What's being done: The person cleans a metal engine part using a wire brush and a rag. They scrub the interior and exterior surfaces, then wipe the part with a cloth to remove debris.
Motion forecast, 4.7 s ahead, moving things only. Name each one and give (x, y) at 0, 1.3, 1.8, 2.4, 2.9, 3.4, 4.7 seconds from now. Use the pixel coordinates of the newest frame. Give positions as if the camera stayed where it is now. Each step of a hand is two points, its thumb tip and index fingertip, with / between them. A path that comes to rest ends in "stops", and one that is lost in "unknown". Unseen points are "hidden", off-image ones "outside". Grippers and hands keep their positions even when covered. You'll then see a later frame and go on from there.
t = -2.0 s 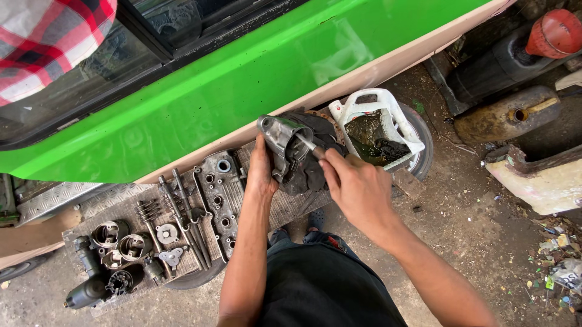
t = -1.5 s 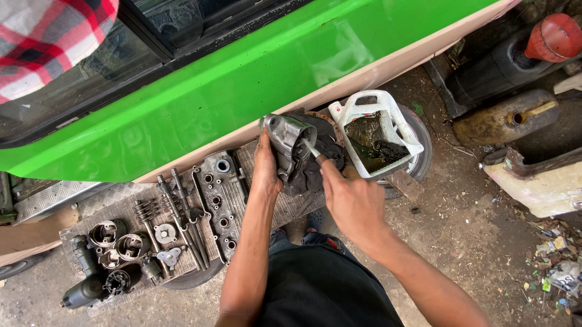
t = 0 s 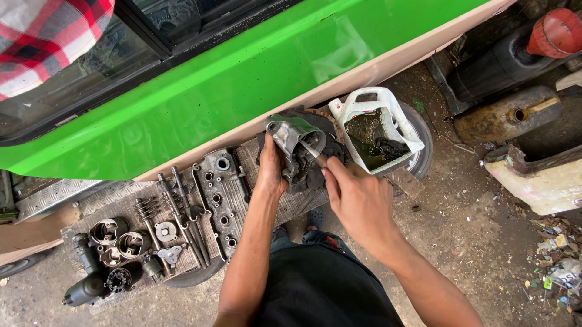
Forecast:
cast metal starter motor housing: (296, 142) (298, 151) (295, 152) (298, 150) (279, 148) (277, 151) (288, 145)
wooden-handled metal scraper: (321, 160) (320, 158) (317, 163) (320, 165) (328, 169) (341, 157) (338, 168)
left hand: (268, 130)/(291, 130) (278, 134)/(297, 136) (278, 138)/(295, 141) (283, 138)/(301, 142) (257, 134)/(281, 132) (257, 146)/(278, 141) (268, 137)/(283, 135)
right hand: (328, 171)/(329, 168) (326, 162)/(331, 162) (321, 168)/(322, 170) (326, 167)/(325, 166) (343, 169)/(343, 177) (344, 161)/(344, 158) (344, 177)/(340, 174)

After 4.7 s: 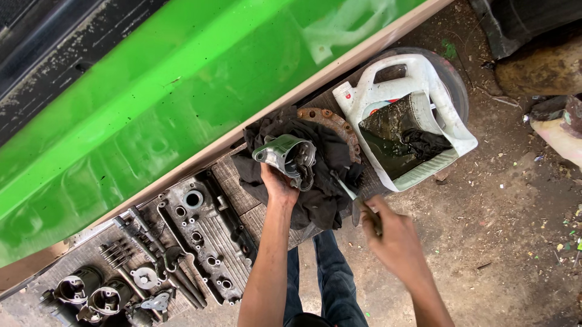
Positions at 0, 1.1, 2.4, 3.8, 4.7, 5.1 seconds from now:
cast metal starter motor housing: (288, 159) (290, 168) (354, 264) (332, 242) (331, 246) (335, 241)
wooden-handled metal scraper: (360, 203) (377, 224) outside outside outside outside
left hand: (261, 154)/(281, 142) (260, 161)/(286, 149) (330, 247)/(373, 253) (301, 227)/(343, 228) (301, 235)/(347, 232) (303, 227)/(352, 228)
right hand: (368, 220)/(363, 213) (391, 251)/(389, 229) outside outside outside outside

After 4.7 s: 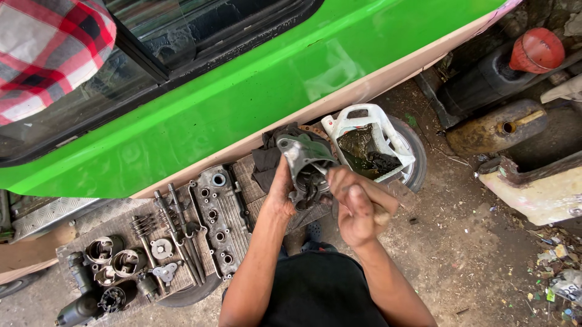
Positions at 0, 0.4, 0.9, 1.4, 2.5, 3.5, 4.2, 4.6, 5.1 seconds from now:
wooden-handled metal scraper: (342, 185) (339, 183) (333, 185) (321, 186) (316, 182) (318, 195) (336, 186) (332, 182) (331, 183)
left hand: (287, 149)/(318, 157) (289, 146)/(321, 156) (285, 140)/(316, 148) (283, 145)/(311, 150) (273, 143)/(302, 149) (279, 148)/(305, 152) (283, 139)/(310, 146) (282, 141)/(308, 148) (279, 142)/(307, 149)
right hand: (355, 192)/(342, 207) (352, 191)/(343, 208) (344, 192)/(337, 208) (322, 196)/(323, 213) (317, 192)/(317, 206) (312, 203)/(321, 217) (340, 183)/(330, 195) (338, 179)/(331, 199) (349, 177)/(334, 198)

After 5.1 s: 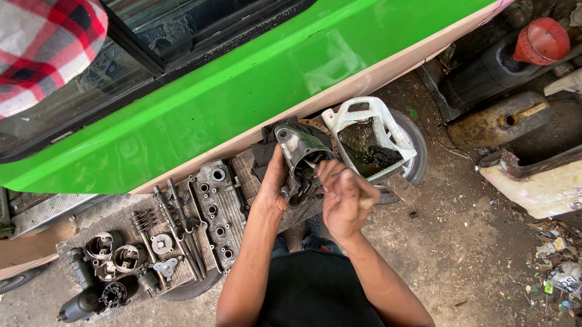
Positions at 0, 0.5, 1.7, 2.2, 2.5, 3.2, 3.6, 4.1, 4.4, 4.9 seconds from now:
cast metal starter motor housing: (302, 157) (302, 156) (278, 162) (280, 161) (282, 168) (288, 179) (327, 205) (321, 203) (307, 198) (307, 190)
wooden-handled metal scraper: (333, 180) (338, 176) (348, 159) (342, 160) (329, 162) (353, 189) (363, 208) (356, 213) (356, 208) (352, 197)
left hand: (280, 138)/(308, 146) (280, 139)/(307, 144) (255, 151)/(278, 145) (260, 156)/(279, 150) (262, 162)/(281, 157) (261, 165)/(291, 168) (298, 184)/(330, 181) (298, 231)/(312, 182) (303, 209)/(302, 175) (310, 210)/(312, 170)
right hand: (352, 174)/(336, 196) (354, 181)/(339, 201) (383, 151)/(373, 168) (364, 153)/(356, 170) (331, 169)/(328, 179) (377, 207)/(371, 220) (359, 247)/(353, 240) (361, 264)/(352, 255) (390, 245)/(374, 248) (388, 229)/(381, 235)

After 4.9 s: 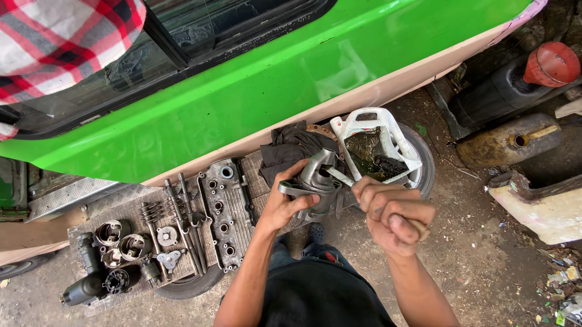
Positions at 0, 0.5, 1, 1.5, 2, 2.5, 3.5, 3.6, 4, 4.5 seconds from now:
cast metal starter motor housing: (313, 183) (313, 174) (319, 165) (314, 161) (307, 162) (312, 170) (307, 160) (308, 158) (315, 159) (306, 150)
wooden-handled metal scraper: (360, 189) (354, 186) (350, 186) (363, 173) (359, 164) (371, 160) (386, 172) (379, 178) (341, 184) (321, 164)
left hand: (314, 203)/(318, 163) (319, 191)/(314, 154) (331, 183)/(322, 149) (325, 178)/(316, 145) (319, 175)/(308, 145) (315, 178)/(311, 151) (276, 144)/(305, 139) (275, 143)/(307, 136) (283, 144)/(312, 142) (274, 138)/(295, 136)
right hand: (398, 222)/(389, 232) (373, 206)/(364, 217) (357, 227)/(349, 227) (413, 194)/(398, 209) (410, 161)/(400, 182) (425, 152)/(415, 175) (443, 183)/(424, 202) (440, 193)/(418, 211) (357, 210)/(352, 220) (322, 189)/(319, 177)

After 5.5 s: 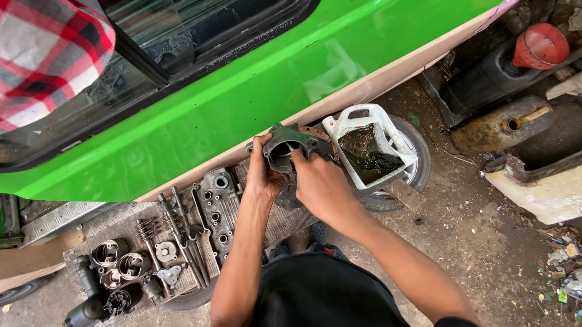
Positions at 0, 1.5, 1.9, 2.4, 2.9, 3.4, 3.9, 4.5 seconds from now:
cast metal starter motor housing: (287, 151) (283, 145) (286, 144) (281, 142) (285, 140) (279, 137) (277, 136) (277, 146)
left hand: (266, 133)/(284, 136) (258, 131)/(284, 133) (260, 135)/(287, 134) (256, 126)/(282, 129) (259, 124)/(281, 127) (262, 123)/(269, 122) (270, 127)/(276, 124) (271, 145)/(256, 133)
right hand: (302, 180)/(298, 158) (296, 161)/(291, 153) (306, 166)/(305, 160) (298, 169)/(291, 155) (293, 168)/(290, 156) (296, 169)/(294, 155) (294, 161)/(292, 146) (291, 182)/(290, 172)

